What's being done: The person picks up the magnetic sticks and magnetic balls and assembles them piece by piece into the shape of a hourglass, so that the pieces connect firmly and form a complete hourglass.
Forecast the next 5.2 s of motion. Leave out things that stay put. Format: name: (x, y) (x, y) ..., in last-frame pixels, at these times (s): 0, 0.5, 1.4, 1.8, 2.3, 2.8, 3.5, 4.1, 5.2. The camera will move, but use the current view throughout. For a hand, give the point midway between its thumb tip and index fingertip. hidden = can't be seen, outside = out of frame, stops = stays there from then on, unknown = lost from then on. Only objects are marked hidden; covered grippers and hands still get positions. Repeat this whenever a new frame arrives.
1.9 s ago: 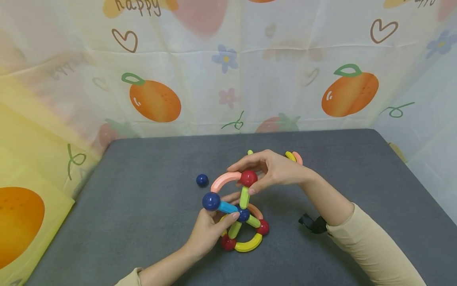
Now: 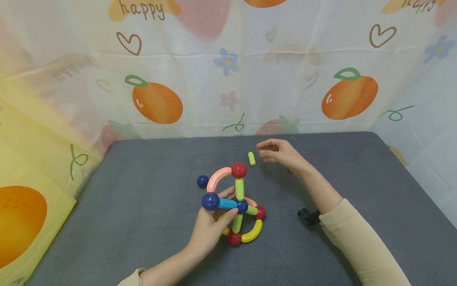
short light green magnetic stick: (252, 159) (252, 159) (252, 159) (253, 158) (257, 154) (263, 159) (248, 198) (249, 201) (247, 201)
right hand: (254, 150) (254, 150) (248, 153) (248, 157) (252, 156) (256, 163) (243, 202) (243, 205) (238, 178)

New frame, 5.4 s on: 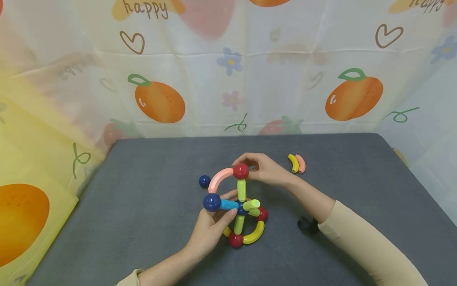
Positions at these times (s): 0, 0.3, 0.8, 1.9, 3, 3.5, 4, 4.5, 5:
dark blue magnetic ball: (205, 182) (205, 182) (205, 182) (211, 172) (249, 153) (264, 175) (265, 195) (261, 200) (260, 200)
right hand: (233, 172) (221, 166) (204, 171) (206, 172) (243, 154) (259, 177) (260, 197) (256, 201) (264, 194)

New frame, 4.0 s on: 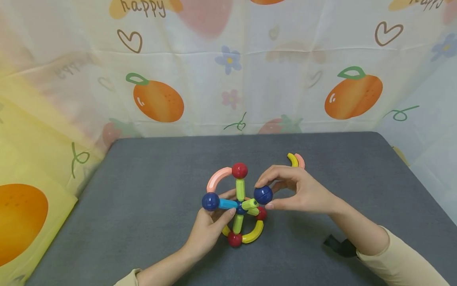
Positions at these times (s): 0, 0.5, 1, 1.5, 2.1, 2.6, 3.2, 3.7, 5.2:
curved yellow magnetic stick: (294, 160) (294, 160) (294, 160) (294, 160) (294, 160) (294, 160) (294, 162) (294, 162) (271, 172)
left hand: (233, 199) (233, 199) (233, 199) (233, 200) (233, 199) (233, 200) (233, 200) (233, 200) (217, 190)
right hand: (259, 197) (254, 200) (262, 193) (280, 164) (291, 146) (295, 148) (286, 157) (286, 160) (260, 165)

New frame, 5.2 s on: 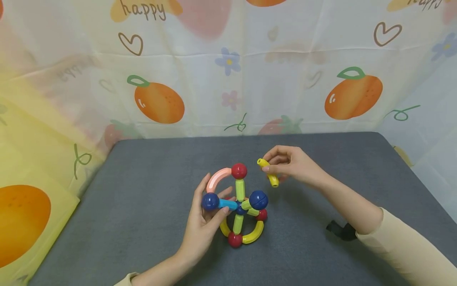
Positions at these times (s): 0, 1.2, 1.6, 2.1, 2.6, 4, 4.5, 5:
curved yellow magnetic stick: (269, 172) (260, 176) (261, 177) stops
right hand: (259, 165) (254, 173) (260, 179) (259, 183) (257, 183) (259, 184) (262, 173) (269, 162)

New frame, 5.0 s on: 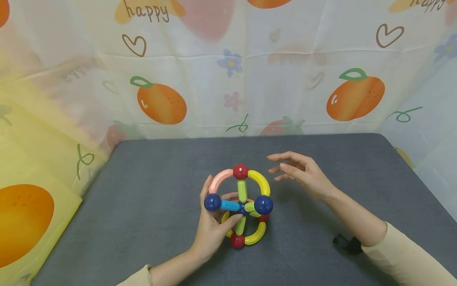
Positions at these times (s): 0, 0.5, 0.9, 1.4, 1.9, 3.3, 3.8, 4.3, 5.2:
short light green magnetic stick: (251, 207) (251, 205) (249, 199) stops
dark blue magnetic ball: (264, 205) (264, 203) (262, 194) stops
curved yellow magnetic stick: (262, 180) (262, 179) (256, 173) stops
curved pink magnetic stick: (303, 163) (303, 163) (303, 163) (303, 163) (303, 163) (303, 165) (293, 176) (287, 198) (261, 227)
right hand: (271, 163) (280, 154) (288, 146) (291, 144) (298, 147) (291, 159) (283, 171) (280, 196) (253, 218)

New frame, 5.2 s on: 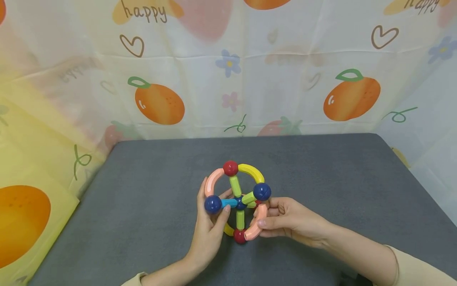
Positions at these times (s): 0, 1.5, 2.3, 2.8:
curved pink magnetic stick: (258, 223) (247, 215) stops
right hand: (251, 218) (241, 209) stops

